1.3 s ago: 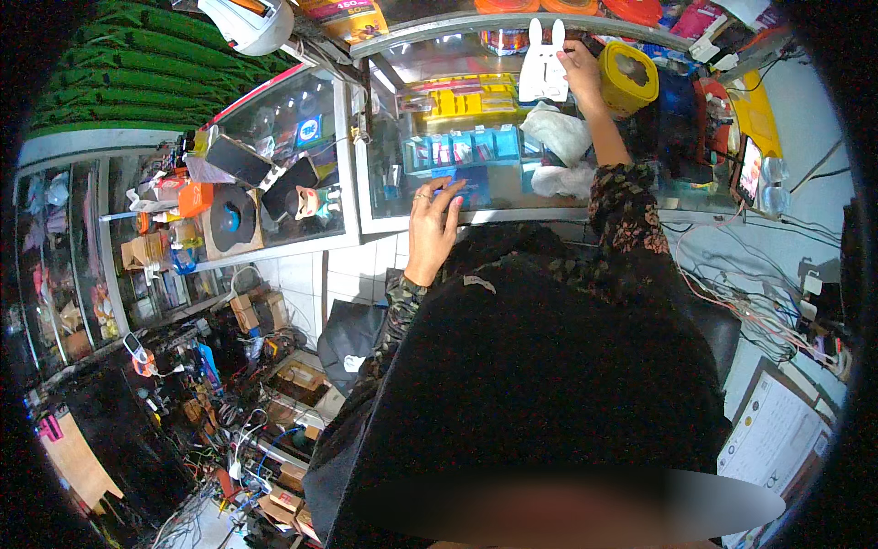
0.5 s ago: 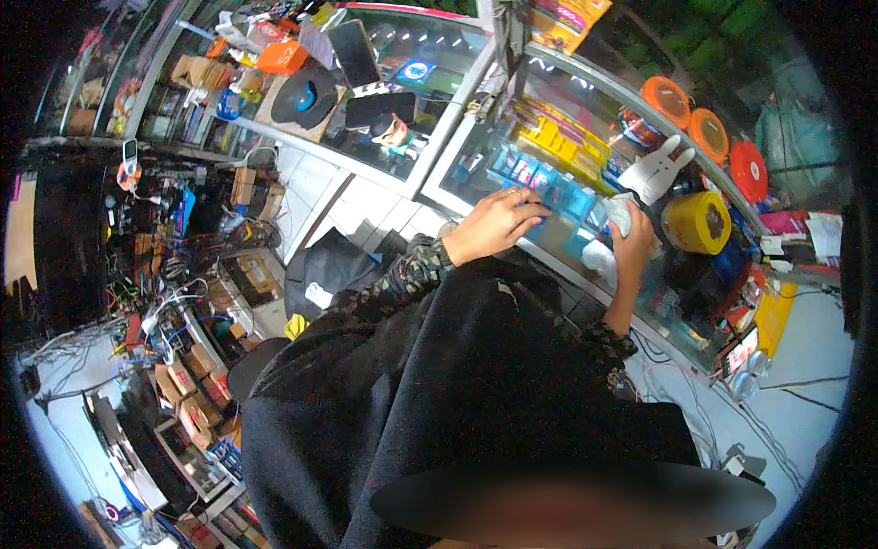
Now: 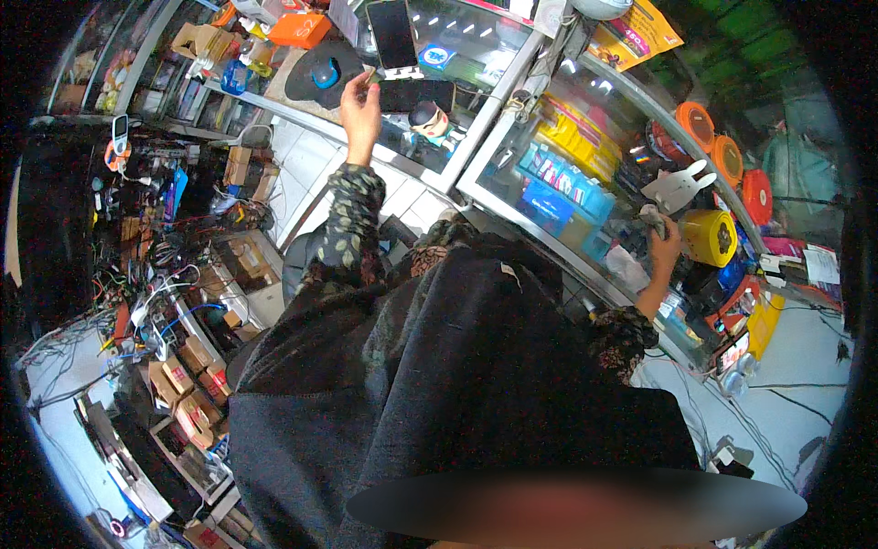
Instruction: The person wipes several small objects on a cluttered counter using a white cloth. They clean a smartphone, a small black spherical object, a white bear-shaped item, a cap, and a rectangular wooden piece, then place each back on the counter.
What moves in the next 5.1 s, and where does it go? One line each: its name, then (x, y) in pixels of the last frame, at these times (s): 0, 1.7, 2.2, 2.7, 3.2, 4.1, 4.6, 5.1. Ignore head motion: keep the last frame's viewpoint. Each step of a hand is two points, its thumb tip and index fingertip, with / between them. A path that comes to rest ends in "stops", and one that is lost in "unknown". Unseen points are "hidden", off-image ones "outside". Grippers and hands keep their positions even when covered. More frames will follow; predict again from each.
smartphone in grey star-patterned case: (416, 95) (403, 71) (566, 148) (603, 191) (625, 198) (589, 201) (555, 210) (498, 201)
pale grey cleaning cloth: (652, 220) (578, 213) (591, 226) stops
left hand: (376, 82)/(368, 74) (378, 75)/(373, 59) (521, 140)/(521, 96) (577, 180)/(592, 103) (604, 166)/(614, 110) (551, 152)/(562, 171) (512, 186)/(517, 189) (441, 181)/(470, 178)
right hand: (652, 230)/(660, 214) (576, 227)/(585, 203) (599, 186)/(612, 156) (606, 235)/(620, 227) (628, 236)/(652, 219) (653, 209)/(628, 193) (609, 189)/(586, 188) (551, 171)/(529, 177)

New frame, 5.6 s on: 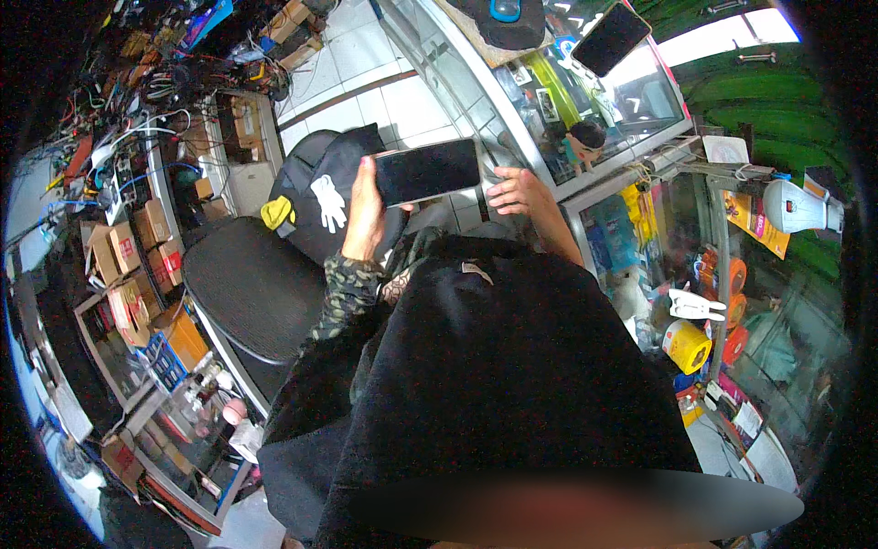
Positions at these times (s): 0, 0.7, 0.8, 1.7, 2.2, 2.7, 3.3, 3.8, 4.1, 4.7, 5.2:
smartphone in grey star-patterned case: (427, 172) (339, 149) (339, 150) (347, 148) (350, 171) (413, 144) (489, 162) (477, 170) (486, 170) hidden hidden
left hand: (366, 157)/(397, 158) (286, 153)/(310, 150) (287, 154)/(310, 151) (291, 151)/(317, 151) (306, 167)/(321, 175) (374, 130)/(391, 137) (473, 129)/(474, 131) (457, 147)/(454, 153) (404, 162)/(405, 166) unknown
right hand: (518, 172)/(495, 170) (515, 171)/(510, 174) (516, 171)/(512, 173) (471, 133)/(469, 133) (461, 137)/(479, 132) (449, 137)/(443, 131) (505, 185)/(502, 178) (487, 192)/(490, 186) (492, 178)/(493, 167) (467, 149)/(480, 148) (463, 149)/(479, 147)

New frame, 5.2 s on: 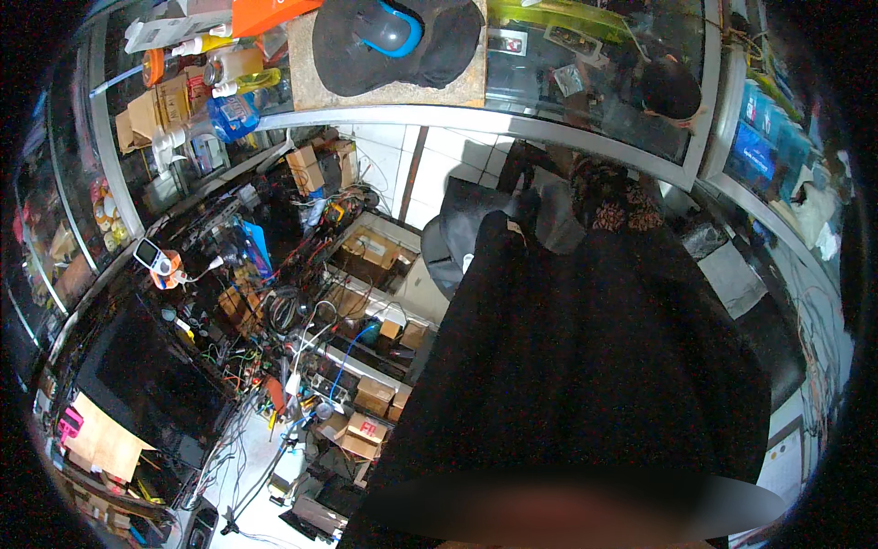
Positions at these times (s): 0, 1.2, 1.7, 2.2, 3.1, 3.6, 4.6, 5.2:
smartphone in grey star-patterned case: hidden hidden hidden (567, 195) (522, 250) (537, 248) (586, 171) hidden
right hand: (549, 125)/(559, 108) (534, 114)/(548, 94) (556, 139)/(569, 113) (584, 215)/(575, 174) (598, 166)/(553, 158) (596, 158)/(554, 162) (604, 169)/(599, 161) (558, 125)/(562, 111)

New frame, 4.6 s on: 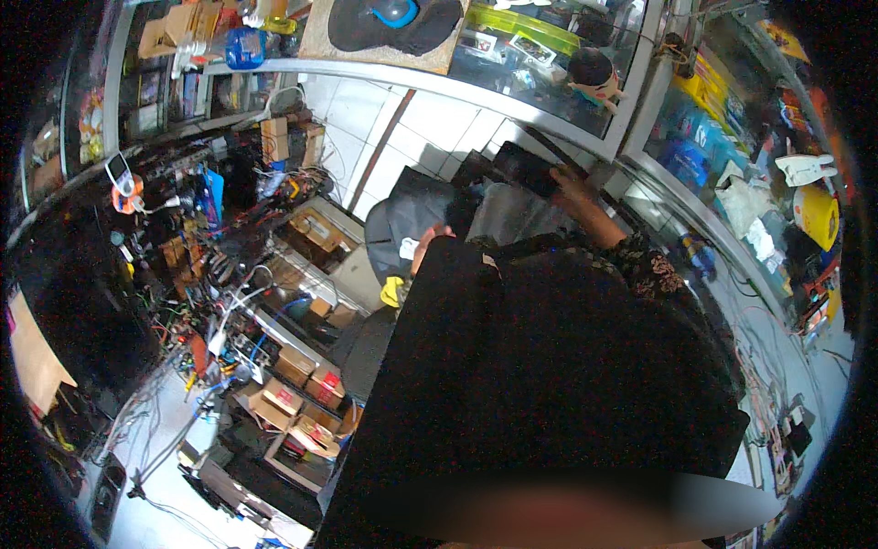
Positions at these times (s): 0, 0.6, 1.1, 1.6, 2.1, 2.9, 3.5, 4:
left hand: (430, 219)/(444, 215) (425, 216)/(433, 212) (425, 214)/(429, 209) (442, 161)/(438, 146) (478, 126)/(470, 121) (517, 150)/(509, 145) (452, 133)/(436, 125) outside
right hand: (545, 168)/(542, 163) (513, 134)/(518, 123) (515, 137)/(521, 128) (529, 146)/(533, 138) (583, 197)/(584, 190) (655, 269)/(651, 262) (725, 225)/(737, 193) (711, 197)/(721, 162)

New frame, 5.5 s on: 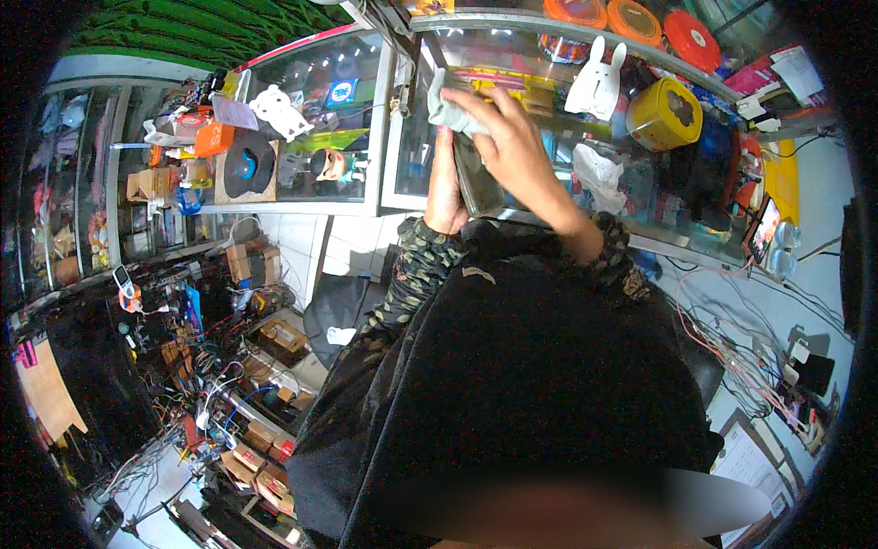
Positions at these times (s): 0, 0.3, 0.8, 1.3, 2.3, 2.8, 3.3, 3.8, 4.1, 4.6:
black smartphone in olive case: (475, 176) (494, 184) (498, 183) (479, 184) (449, 147) (471, 163) (463, 143) (419, 121) (440, 134) (419, 150)
pale grey cleaning cloth: (454, 108) (493, 130) (524, 132) (488, 136) (481, 179) (514, 144) (479, 158) (515, 170) (517, 136) (501, 133)
left hand: (440, 128)/(474, 116) (472, 138)/(492, 132) (506, 176)/(499, 167) (446, 146)/(477, 140) (414, 147)/(425, 121) (421, 143)/(470, 122) (423, 143)/(475, 124) (366, 114)/(412, 78) (386, 120)/(434, 91) (369, 141)/(412, 111)
right hand: (481, 129)/(454, 92) (512, 153)/(492, 113) (542, 148)/(522, 106) (510, 154)/(491, 116) (462, 201)/(479, 152) (511, 158)/(501, 120) (476, 190)/(447, 166) (533, 183)/(512, 161) (526, 161)/(526, 126) (594, 163)/(590, 150)

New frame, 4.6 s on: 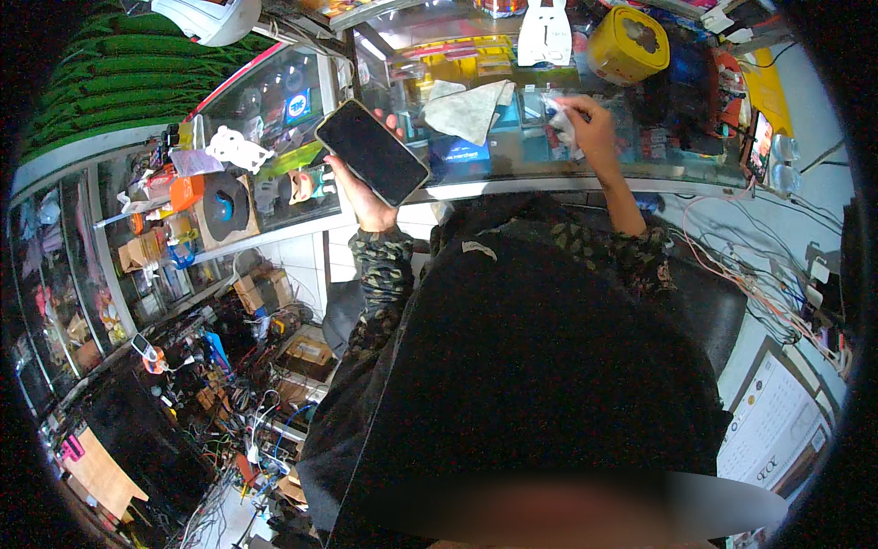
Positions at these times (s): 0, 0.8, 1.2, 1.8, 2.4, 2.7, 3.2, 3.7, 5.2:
black smartphone in olive case: (372, 152) (380, 129) (432, 145) (464, 167) (547, 30) (546, 25) (555, 19) (542, 15) (542, 15)
pale grey cleaning cloth: (466, 110) (466, 110) (466, 110) (466, 110) (466, 110) (466, 110) (466, 110) (466, 110) (356, 164)
crumpled white tissue: (561, 126) (385, 133) (410, 75) (508, 112) (583, 7) (591, 0) outside (505, 69) (429, 149)
small figurine with round black head: (306, 184) (306, 184) (306, 184) (306, 184) (306, 184) (306, 184) (306, 184) (301, 186) (398, 162)
left hand: (322, 157)/(359, 113) (344, 139)/(383, 99) (388, 127)/(428, 101) (426, 165)/(485, 130) (404, 162)/(428, 138) (363, 180)/(378, 153) (242, 203)/(243, 187) (323, 183)/(291, 176) (415, 170)/(378, 146)
right hand: (563, 112)/(556, 100) (403, 208)/(382, 153) (424, 152)/(415, 93) (481, 123)/(485, 125) (567, 16)/(570, 5) (578, 1)/outside outside (518, 58)/(515, 54) (420, 143)/(399, 122)

